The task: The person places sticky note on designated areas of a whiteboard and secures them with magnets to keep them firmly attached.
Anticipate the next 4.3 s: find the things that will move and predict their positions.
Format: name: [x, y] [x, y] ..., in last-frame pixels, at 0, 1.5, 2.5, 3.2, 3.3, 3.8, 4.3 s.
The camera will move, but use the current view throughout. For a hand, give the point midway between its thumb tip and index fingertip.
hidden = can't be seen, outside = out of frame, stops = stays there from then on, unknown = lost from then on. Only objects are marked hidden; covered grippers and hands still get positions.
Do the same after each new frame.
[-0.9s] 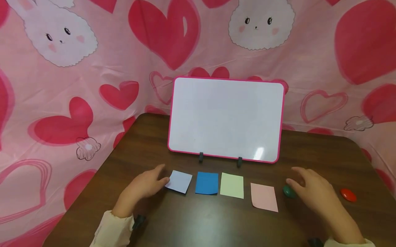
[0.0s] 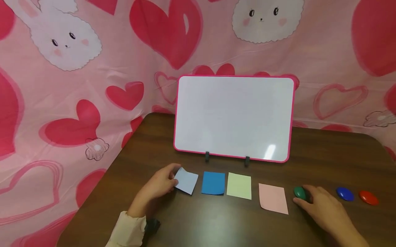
light blue sticky note: [186, 180] [187, 118] [187, 116] stops
left hand: [178, 176] [177, 118] [177, 114] [178, 112] stops

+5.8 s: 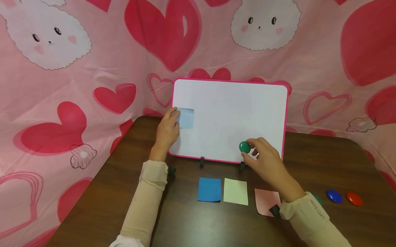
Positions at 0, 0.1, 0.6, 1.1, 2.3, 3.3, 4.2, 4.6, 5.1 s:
round green magnet: hidden [242, 145] [225, 135] [209, 127] [193, 115] stops

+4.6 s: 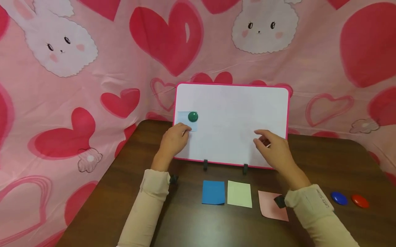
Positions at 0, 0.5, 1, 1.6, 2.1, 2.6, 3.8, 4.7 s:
dark blue sticky note: [213, 192] [213, 192] [214, 192] [212, 190] [212, 189] [214, 181] [212, 139] [211, 125]
left hand: [190, 132] [210, 181] [210, 187] [210, 183] [209, 180] [212, 172] [207, 130] [203, 115]
right hand: [256, 137] [304, 170] [331, 190] [324, 197] [322, 201] stops

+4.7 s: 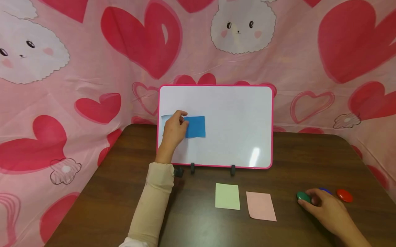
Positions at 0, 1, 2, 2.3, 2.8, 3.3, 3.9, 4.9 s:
round green magnet: [304, 198] [303, 198] [303, 197] [303, 197] [302, 197] [303, 197] [299, 191] [254, 151]
left hand: [187, 117] [187, 113] [191, 117] [191, 119] [194, 119] [196, 119] [198, 121] [200, 124]
right hand: [305, 199] [305, 199] [304, 199] [304, 199] [304, 198] [304, 198] [301, 194] [255, 154]

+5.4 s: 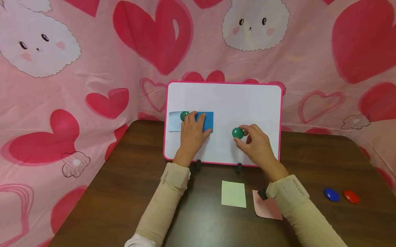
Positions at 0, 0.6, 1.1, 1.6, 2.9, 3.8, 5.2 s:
round green magnet: [238, 133] [216, 120] [207, 117] stops
left hand: [208, 122] [206, 124] [204, 120] [205, 120] [216, 150] [233, 193] [229, 182]
right hand: [238, 135] [215, 120] [207, 117] [207, 117] [284, 150] [334, 193] [337, 195]

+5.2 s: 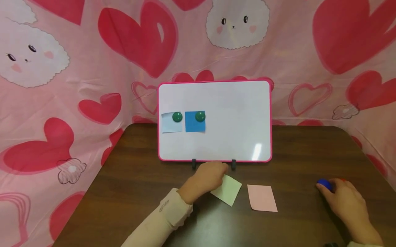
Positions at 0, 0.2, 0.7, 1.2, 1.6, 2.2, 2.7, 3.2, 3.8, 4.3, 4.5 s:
light green sticky note: [226, 189] [224, 184] [223, 156] [224, 137] [222, 127] [222, 121] stops
left hand: [223, 178] [223, 171] [219, 145] [214, 126] [212, 118] [211, 113] [211, 111] [211, 110] [211, 110] [212, 108] [216, 112]

